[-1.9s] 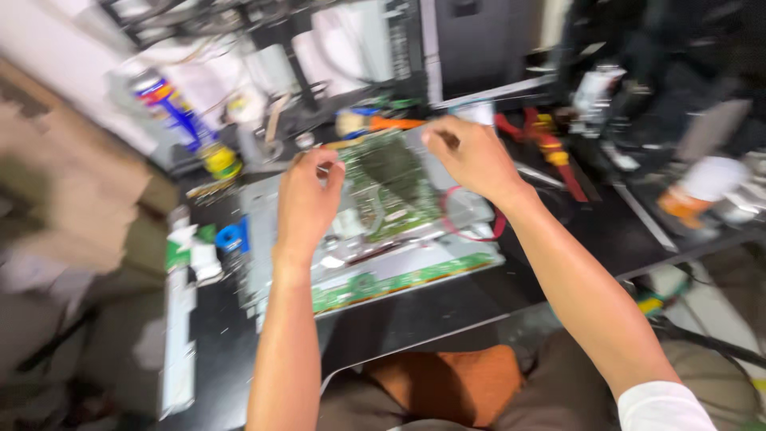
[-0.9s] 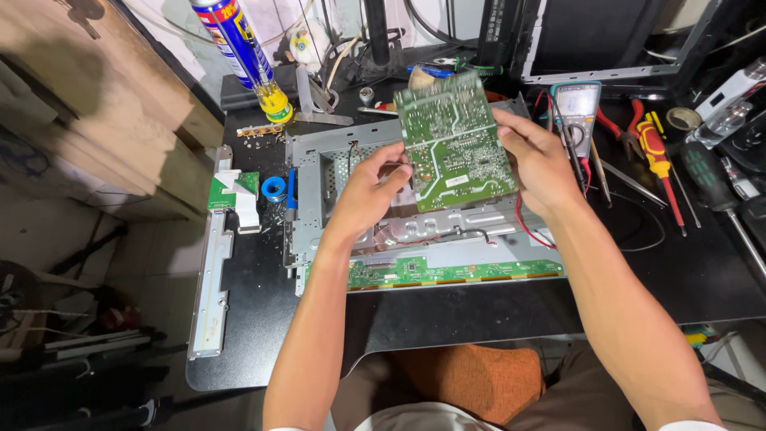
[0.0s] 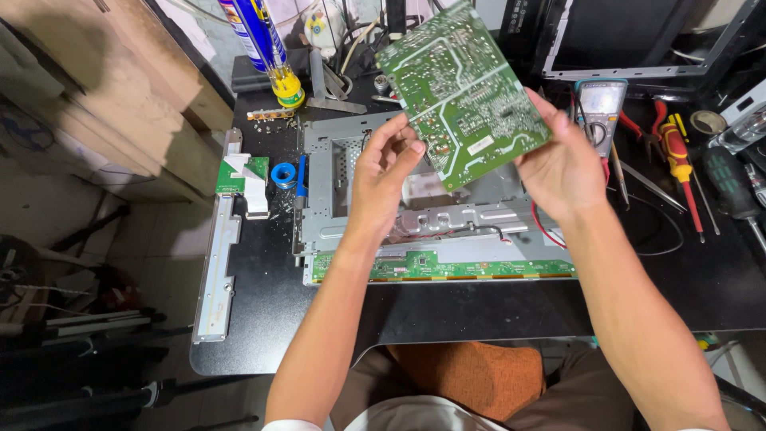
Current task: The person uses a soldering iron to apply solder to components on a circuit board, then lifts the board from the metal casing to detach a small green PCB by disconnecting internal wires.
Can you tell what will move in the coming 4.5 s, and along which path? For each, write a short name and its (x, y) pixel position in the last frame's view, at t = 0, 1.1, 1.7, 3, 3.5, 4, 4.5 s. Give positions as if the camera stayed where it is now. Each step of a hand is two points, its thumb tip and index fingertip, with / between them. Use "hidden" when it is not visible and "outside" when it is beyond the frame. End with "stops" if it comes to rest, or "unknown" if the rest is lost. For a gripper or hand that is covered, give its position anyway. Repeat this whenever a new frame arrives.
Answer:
large green power circuit board: (462, 96) (472, 113) (478, 129) (458, 163) (453, 166) stops
left hand: (423, 152)/(414, 119) (379, 128)/(383, 126) (381, 134)/(384, 130) (388, 180)/(387, 161) (390, 187)/(384, 159) stops
right hand: (554, 116)/(520, 93) (555, 107)/(540, 115) (554, 119)/(544, 107) (513, 144)/(518, 125) (509, 146)/(518, 125) (513, 148)/(518, 126) (511, 157)/(505, 134)

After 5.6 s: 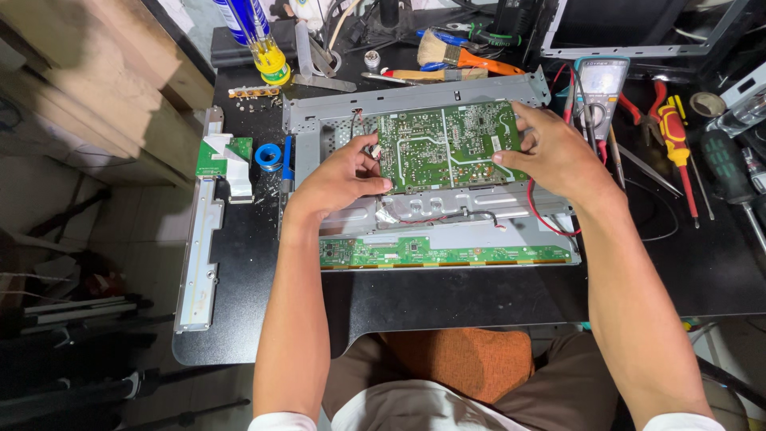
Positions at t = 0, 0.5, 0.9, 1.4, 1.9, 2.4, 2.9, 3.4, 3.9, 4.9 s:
large green power circuit board: (448, 147) (450, 147) (450, 149) (452, 149) (451, 150) (440, 150) (432, 155) (439, 157) stops
wire bundle with white connector: (375, 152) (374, 152) (370, 146) (373, 148) (370, 154) (372, 151) (376, 151) (366, 139) (353, 137) (365, 172)
left hand: (388, 188)/(379, 141) (389, 189)/(380, 142) (388, 176)/(381, 146) (384, 181)/(379, 144) (384, 187)/(378, 147) (385, 182)/(377, 142) (387, 183)/(382, 149) (377, 159)/(369, 147) (358, 146)/(350, 131) (254, 141)/(227, 126)
right hand: (496, 162)/(514, 104) (499, 173)/(506, 109) (495, 176)/(499, 113) (497, 175)/(496, 119) (493, 179)/(482, 134) (456, 155)/(447, 141) (452, 140)/(453, 135) (467, 130)/(470, 123) (484, 123)/(486, 115) (313, 155)/(308, 140)

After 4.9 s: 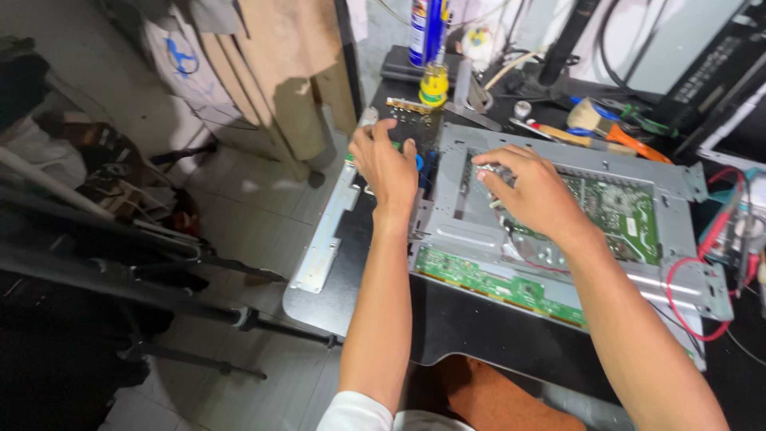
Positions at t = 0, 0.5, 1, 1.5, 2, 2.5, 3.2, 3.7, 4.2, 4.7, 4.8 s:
small green PCB with white ribbon cable: (357, 156) (381, 152) (386, 157) (396, 116) (523, 113) (548, 102) (526, 143) (515, 155) (489, 152) (467, 140) (464, 145)
wire bundle with white connector: (497, 205) (497, 205) (497, 205) (497, 205) (497, 205) (497, 205) (497, 205) (497, 205) (497, 205) (504, 195) (515, 181)
left hand: (411, 147)/(396, 128) (396, 163)/(363, 138) (386, 162)/(360, 144) (397, 121)/(372, 102) (510, 137)/(484, 92) (499, 135)/(509, 106) (491, 149)/(491, 102) (479, 148)/(478, 128) (475, 158)/(479, 138) (458, 117)/(491, 138) (456, 117)/(491, 140)
right hand: (481, 179)/(478, 164) (481, 164)/(481, 148) (494, 165)/(493, 148) (499, 162)/(495, 140) (535, 130)/(542, 110) (569, 115)/(560, 106) (545, 146)/(538, 141) (538, 160)/(522, 163) (536, 160)/(516, 169) (509, 204)/(509, 195) (518, 187)/(517, 178)

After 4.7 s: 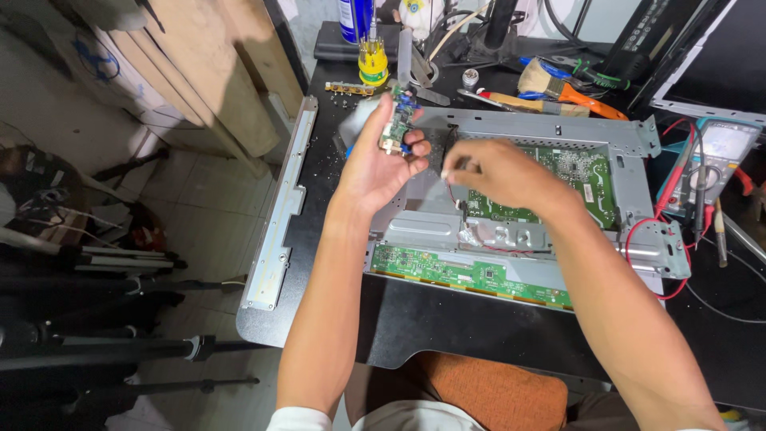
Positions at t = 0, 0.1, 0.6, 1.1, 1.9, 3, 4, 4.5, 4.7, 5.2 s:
small green PCB with white ribbon cable: (400, 120) (398, 125) (412, 134) (412, 130) (422, 137) (437, 140) (361, 132) (397, 125) (430, 138) (451, 149)
wire bundle with white connector: (446, 174) (456, 158) (464, 128) (445, 155) (450, 151) (454, 143) (499, 145) (477, 137) (470, 142) (465, 145)
left hand: (378, 97)/(419, 115) (376, 98)/(420, 117) (379, 107)/(433, 122) (381, 111)/(428, 118) (404, 120)/(430, 130) (422, 125)/(443, 128) (376, 138)/(350, 127) (375, 111)/(401, 109) (413, 120)/(432, 116) (450, 133)/(453, 133)
right hand: (452, 184)/(451, 173) (458, 164)/(457, 154) (468, 137)/(467, 126) (451, 163)/(452, 148) (453, 163)/(456, 147) (457, 155)/(461, 135) (499, 146)/(491, 145) (481, 147)/(485, 130) (475, 154)/(477, 139) (469, 153)/(472, 141)

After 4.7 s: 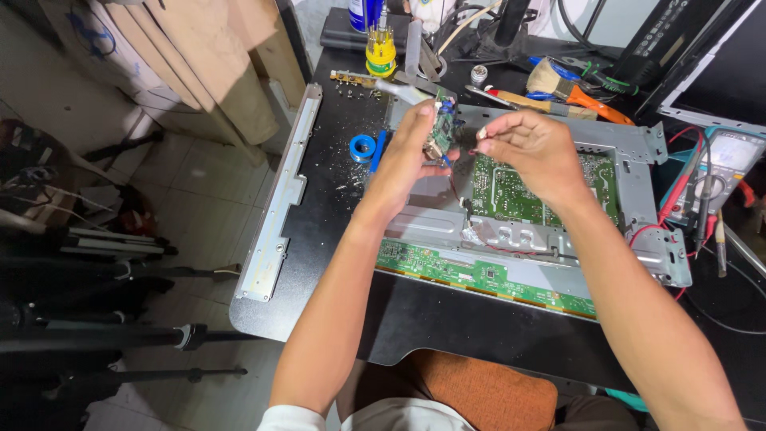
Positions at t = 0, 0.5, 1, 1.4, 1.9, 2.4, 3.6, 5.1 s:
small green PCB with white ribbon cable: (440, 128) (462, 141) (467, 138) (468, 138) (468, 139) (465, 140) (492, 127) (512, 105)
left hand: (424, 108)/(443, 105) (462, 124)/(464, 124) (464, 121)/(462, 141) (464, 122)/(460, 147) (464, 124)/(463, 144) (464, 128)/(463, 119) (457, 135)/(467, 118) (447, 164)/(449, 163)
right hand: (485, 147)/(488, 132) (480, 146)/(483, 133) (481, 143)/(485, 129) (483, 145)/(487, 133) (483, 147)/(486, 136) (481, 143)/(487, 130) (515, 127)/(505, 96) (536, 120)/(525, 111)

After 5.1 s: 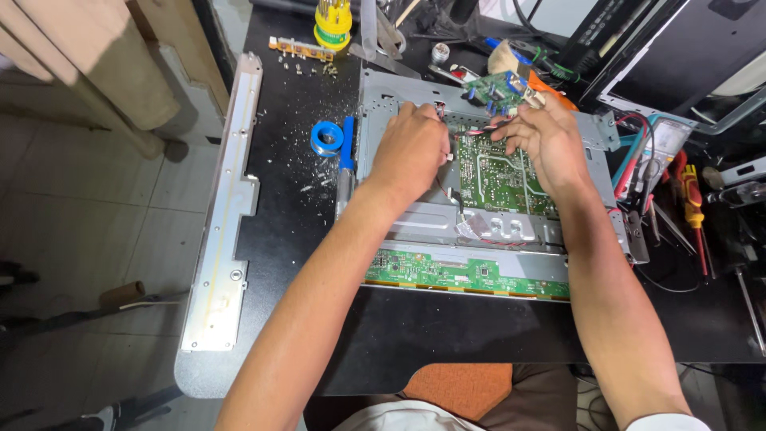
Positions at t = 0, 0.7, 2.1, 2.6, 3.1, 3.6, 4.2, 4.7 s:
small green PCB with white ribbon cable: (500, 92) (503, 94) (492, 101) (491, 105) (487, 109) (488, 105) (487, 108) (480, 118)
left hand: (438, 156)/(441, 156) (448, 152)/(451, 149) (449, 152)/(451, 152) (448, 150)/(453, 152) (451, 147)/(458, 137) (454, 150)/(455, 132) (447, 153)/(456, 131) (434, 147)/(448, 139)
right hand: (526, 109)/(513, 99) (521, 107)/(514, 101) (512, 108)/(506, 103) (509, 110)/(505, 102) (503, 113)/(502, 101) (501, 112)/(499, 101) (503, 117)/(503, 105) (503, 127)/(504, 102)

